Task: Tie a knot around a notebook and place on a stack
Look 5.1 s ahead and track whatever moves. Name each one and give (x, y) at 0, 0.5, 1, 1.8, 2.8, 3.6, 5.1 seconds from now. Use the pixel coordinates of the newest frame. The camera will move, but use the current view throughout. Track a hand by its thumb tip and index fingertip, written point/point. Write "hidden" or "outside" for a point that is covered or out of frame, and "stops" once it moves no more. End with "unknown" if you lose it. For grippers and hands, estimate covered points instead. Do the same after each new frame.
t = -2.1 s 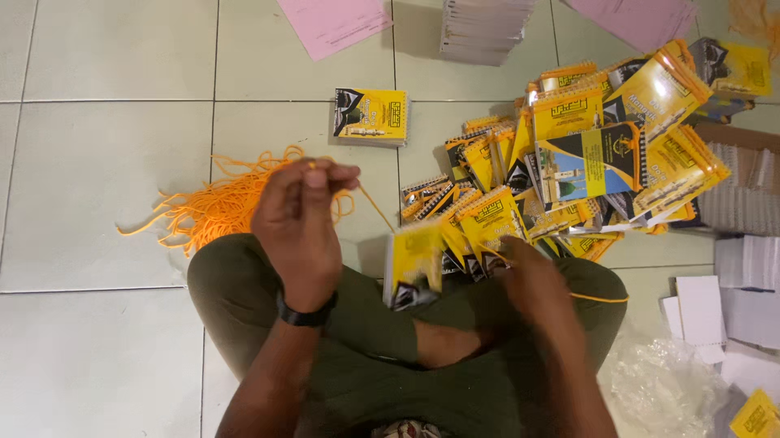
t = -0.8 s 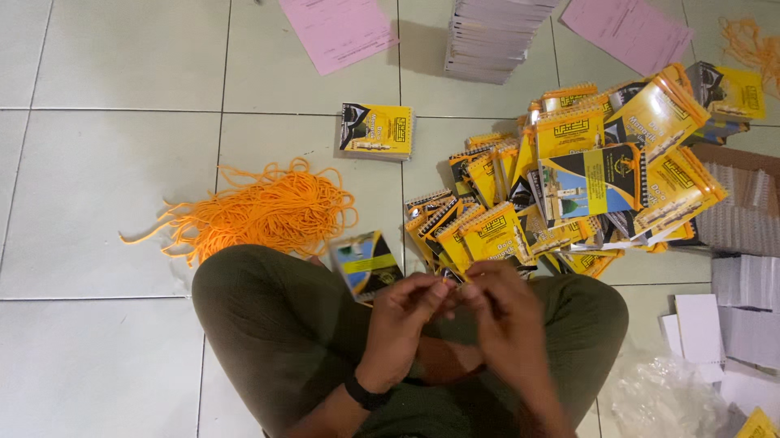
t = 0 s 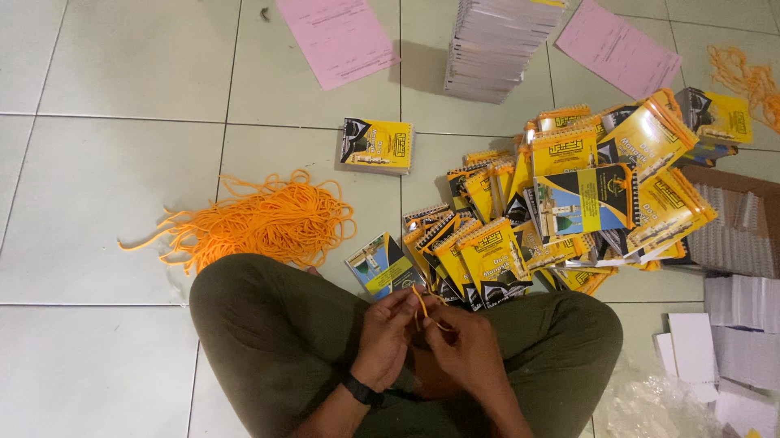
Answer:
left hand: (415, 297)/(425, 288) (417, 301)/(420, 281) (421, 303)/(423, 282) (424, 332)/(428, 297) (419, 320)/(413, 337) (408, 292)/(419, 287) (417, 297)/(408, 296)
right hand: (429, 321)/(431, 331) (424, 325)/(431, 340) (433, 331)/(441, 342) (423, 327)/(422, 335) (427, 320)/(417, 322) (417, 293)/(417, 290) (420, 296)/(416, 296)

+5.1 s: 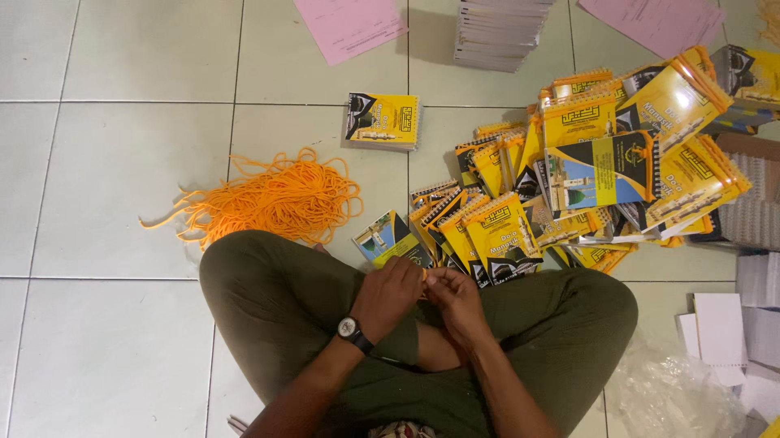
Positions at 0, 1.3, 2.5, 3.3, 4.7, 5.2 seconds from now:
yellow spiral notebook: (390, 243) (390, 243) (381, 244) (422, 419) (393, 367) (396, 365)
orange cord: (424, 275) (428, 280) (599, 272) (434, 292) (396, 291) (397, 293)
left hand: (423, 275)/(414, 275) (421, 288)/(416, 285) (358, 219)/(347, 235) (454, 379)/(446, 393) (399, 299)/(394, 306) (401, 299)/(405, 290)
right hand: (427, 275)/(423, 275) (426, 274)/(424, 279) outside (411, 176)/(408, 183) (400, 294)/(398, 287) (402, 301)/(399, 295)

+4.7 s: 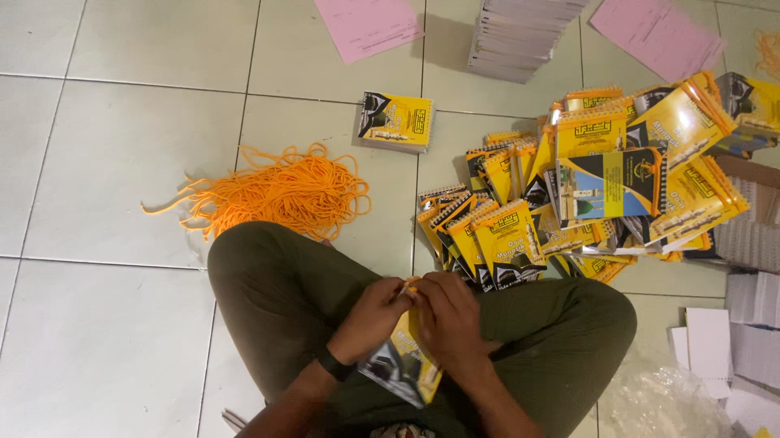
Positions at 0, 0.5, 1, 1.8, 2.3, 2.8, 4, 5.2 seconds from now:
yellow spiral notebook: (403, 363) (405, 361) (405, 360) (398, 344) (401, 342) (402, 336) (454, 286) (516, 233)
orange cord: (409, 287) (409, 290) (416, 293) (413, 289) (414, 296) (406, 299) (438, 237) (506, 206)
left hand: (411, 295)/(405, 302) (413, 296)/(416, 288) (413, 297)/(422, 286) (408, 292)/(408, 293) (400, 298)/(413, 293) (398, 295)/(400, 299) (403, 247)/(406, 230) (375, 229)/(376, 216)
right hand: (416, 290)/(414, 283) (414, 297)/(411, 292) (422, 296)/(419, 290) (416, 303)/(425, 290) (426, 299)/(442, 314) (405, 308)/(411, 302) (502, 287)/(495, 282) (471, 263)/(475, 252)

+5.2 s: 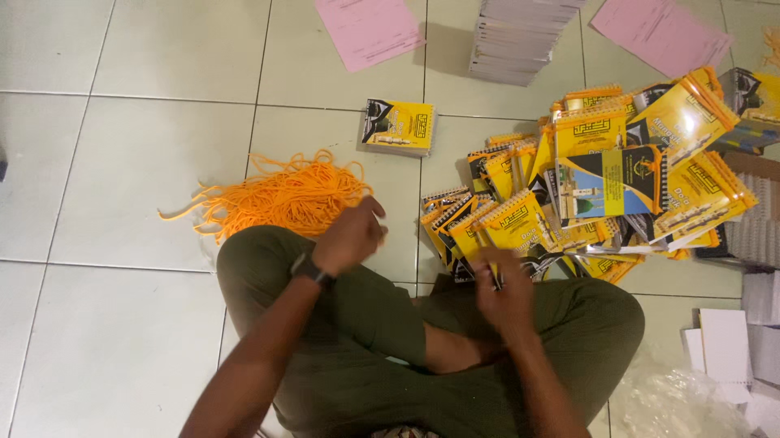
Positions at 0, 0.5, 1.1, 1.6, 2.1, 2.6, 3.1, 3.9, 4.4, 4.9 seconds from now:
yellow spiral notebook: (397, 125) (397, 125) (397, 125) (397, 125) (408, 121) (405, 121) (433, 264) (436, 269) (436, 263) (434, 260)
orange cord: hidden (425, 255) (518, 273) (518, 278) (569, 287) (574, 280) (566, 281) (565, 285) (562, 282) (561, 280)
left hand: (376, 231)/(377, 219) (380, 234)/(385, 206) (462, 289)/(468, 290) (451, 271)/(450, 281) (414, 153)/(423, 102) (408, 166)/(403, 95) (457, 289)/(421, 224) (465, 299)/(422, 227) (465, 299)/(418, 227) (460, 300)/(411, 226)
right hand: (470, 263)/(474, 252) (475, 293)/(466, 297) (556, 320)/(591, 285) (504, 302)/(519, 267) (478, 255)/(470, 256) (491, 251)/(485, 247) (491, 282)/(485, 274) (493, 286)/(489, 289) (471, 294)/(470, 297) (476, 296)/(481, 290)

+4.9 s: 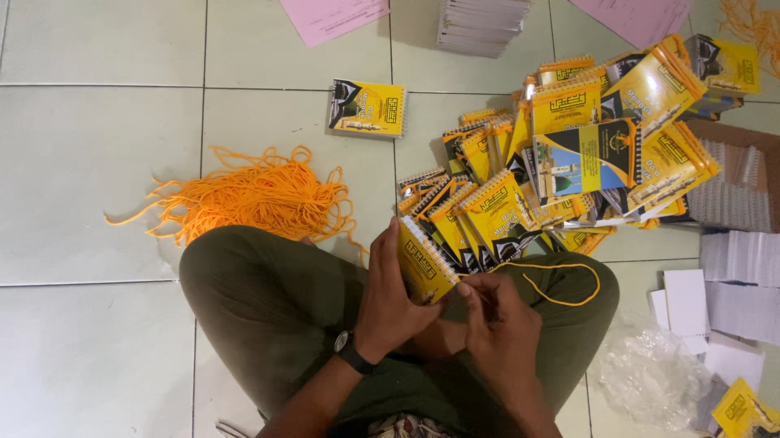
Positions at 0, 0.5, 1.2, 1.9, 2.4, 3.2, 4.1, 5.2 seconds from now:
yellow spiral notebook: (424, 262) (428, 263) (428, 266) (433, 272) (436, 252) (442, 237) stops
orange cord: (551, 268) (553, 267) (551, 267) (552, 268) (543, 269) (531, 263) (479, 277) (465, 274)
left hand: (449, 294)/(393, 221) (453, 294)/(396, 222) (441, 288)/(398, 229) (415, 274)/(418, 237) (348, 188)/(354, 192) (448, 260)/(451, 255) (461, 298)/(462, 300) (452, 285)/(455, 289)
right hand: (466, 289)/(470, 282) (470, 288)/(472, 274) (441, 290)/(468, 248) (456, 283)/(461, 250) (453, 256)/(464, 227) (517, 294)/(519, 290) (469, 294)/(462, 275) (473, 276)/(471, 278)

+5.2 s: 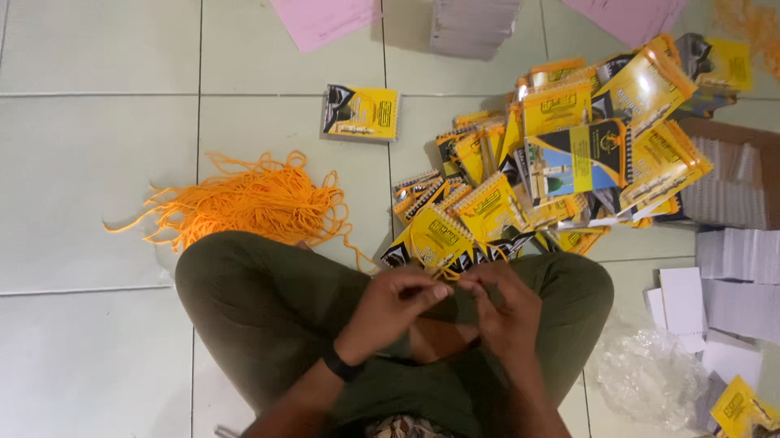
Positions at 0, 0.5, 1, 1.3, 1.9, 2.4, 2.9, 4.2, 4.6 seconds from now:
orange cord: (458, 276) (444, 288) (436, 263) (439, 269) (437, 271) (434, 266) (433, 261) (432, 263) (438, 271)
left hand: (445, 287)/(448, 291) (439, 279)/(434, 298) (428, 259)/(437, 254) (430, 262)/(437, 245) (433, 267)/(435, 250) (437, 265)/(429, 259) (434, 260)/(424, 257) (431, 258)/(420, 259) (439, 283)/(441, 268)
right hand: (466, 278)/(464, 280) (459, 294)/(452, 296) (443, 253)/(439, 256) (438, 260)/(439, 254) (443, 266)/(437, 269) (439, 273)/(436, 269) (436, 261)/(435, 256) (439, 271)/(433, 266) (444, 272)/(440, 280)

